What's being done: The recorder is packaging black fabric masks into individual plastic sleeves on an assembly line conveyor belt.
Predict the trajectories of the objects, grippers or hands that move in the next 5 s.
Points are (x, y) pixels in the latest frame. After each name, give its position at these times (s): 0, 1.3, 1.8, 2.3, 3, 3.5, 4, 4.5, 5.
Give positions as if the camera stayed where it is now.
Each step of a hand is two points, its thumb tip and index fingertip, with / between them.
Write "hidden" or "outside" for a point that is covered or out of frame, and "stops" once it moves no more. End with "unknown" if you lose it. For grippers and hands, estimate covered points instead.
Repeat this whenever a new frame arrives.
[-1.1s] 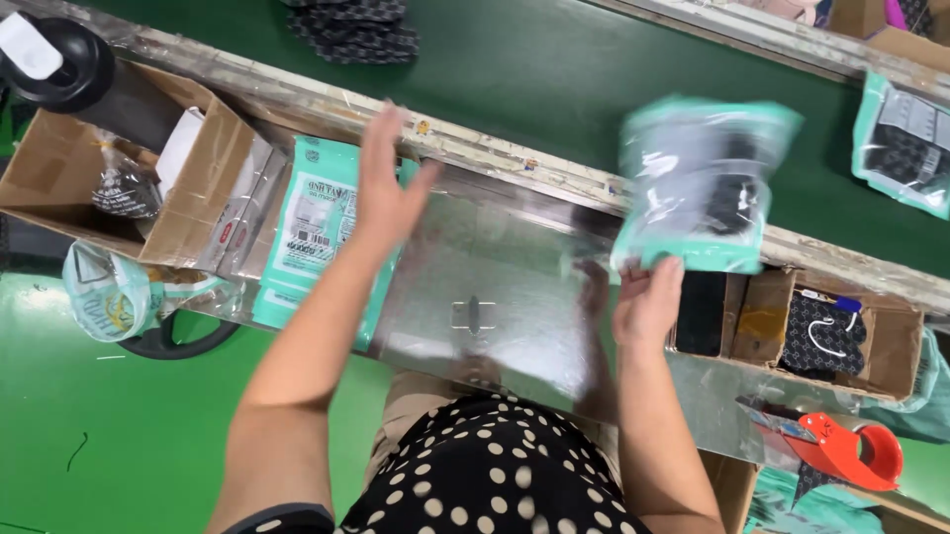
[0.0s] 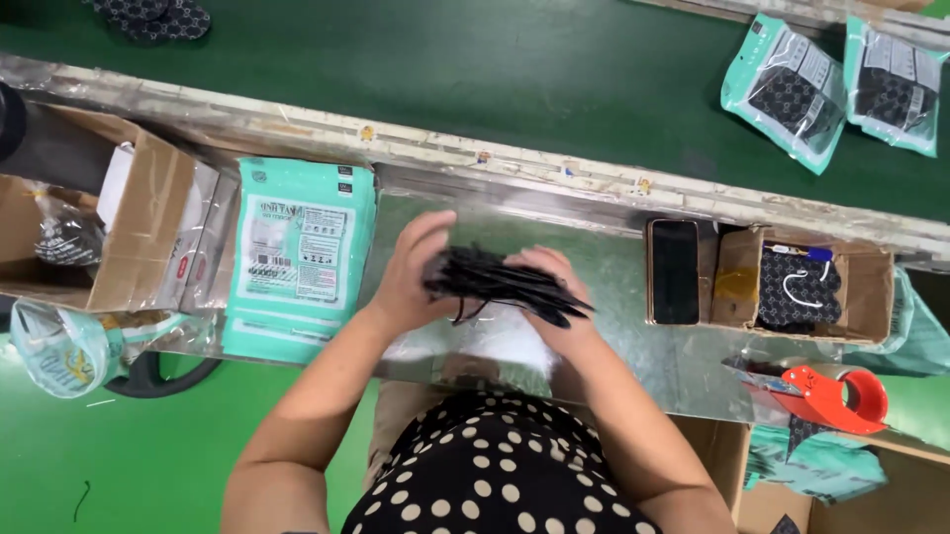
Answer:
stack of black patterned masks: (502, 283) (499, 280) (518, 272) (481, 278) (462, 327) (458, 315) (853, 90) stops
teal plastic sleeve: (301, 245) (299, 240) (407, 256) (427, 293) (472, 317) (468, 308) (850, 82) stops
left hand: (473, 300)/(458, 243) (327, 204)/(308, 197) (466, 300)/(478, 291) (455, 248)/(452, 248) (492, 291)/(488, 282) (478, 272)/(464, 266) (451, 274)/(443, 240) (479, 321)/(471, 289) (477, 329)/(471, 298)
right hand: (503, 294)/(520, 248) (508, 298)/(510, 278) (495, 290)/(497, 276) (486, 312)/(484, 294) (503, 291)/(501, 282) (503, 294)/(518, 292) (571, 230)/(572, 218) (523, 289)/(523, 279) (524, 293)/(525, 285)

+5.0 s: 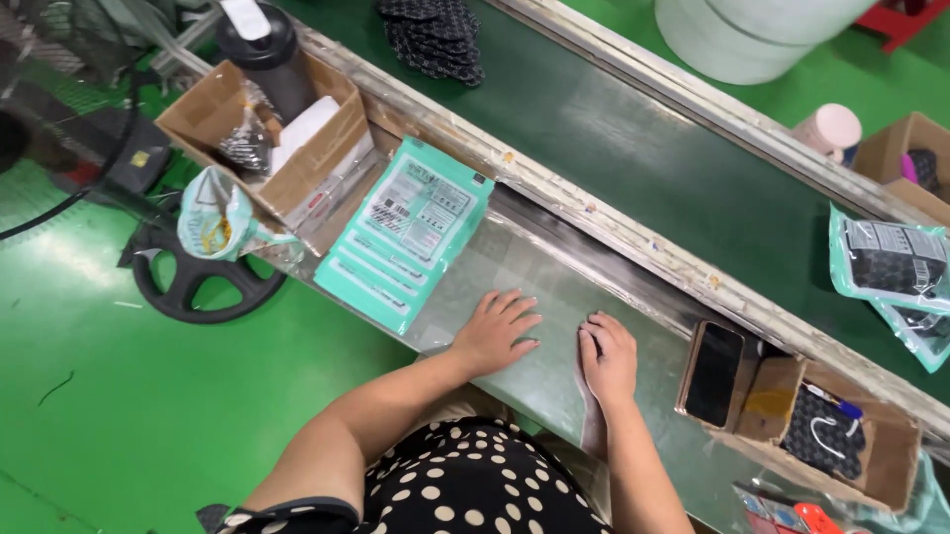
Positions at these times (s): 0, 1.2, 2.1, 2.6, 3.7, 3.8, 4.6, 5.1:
stack of black patterned masks: (432, 37) (553, 129) (557, 312) (567, 299) (560, 298) (555, 295) (545, 294) (541, 284)
teal plastic sleeve: (416, 215) (416, 215) (416, 215) (417, 210) (509, 270) (514, 275) (532, 303) (528, 290)
left hand: (533, 348)/(536, 320) (545, 167)/(558, 157) (527, 297)/(541, 258) (458, 174)/(449, 151) (552, 254)/(555, 251) (559, 264)/(555, 260) (570, 282)/(565, 274) (566, 265)/(555, 261)
right hand: (583, 334)/(585, 328) (588, 299)/(614, 276) (537, 341)/(573, 287) (558, 330)/(560, 303) (541, 329)/(540, 306) (537, 327)/(540, 296) (565, 298)/(565, 291) (560, 305)/(570, 303)

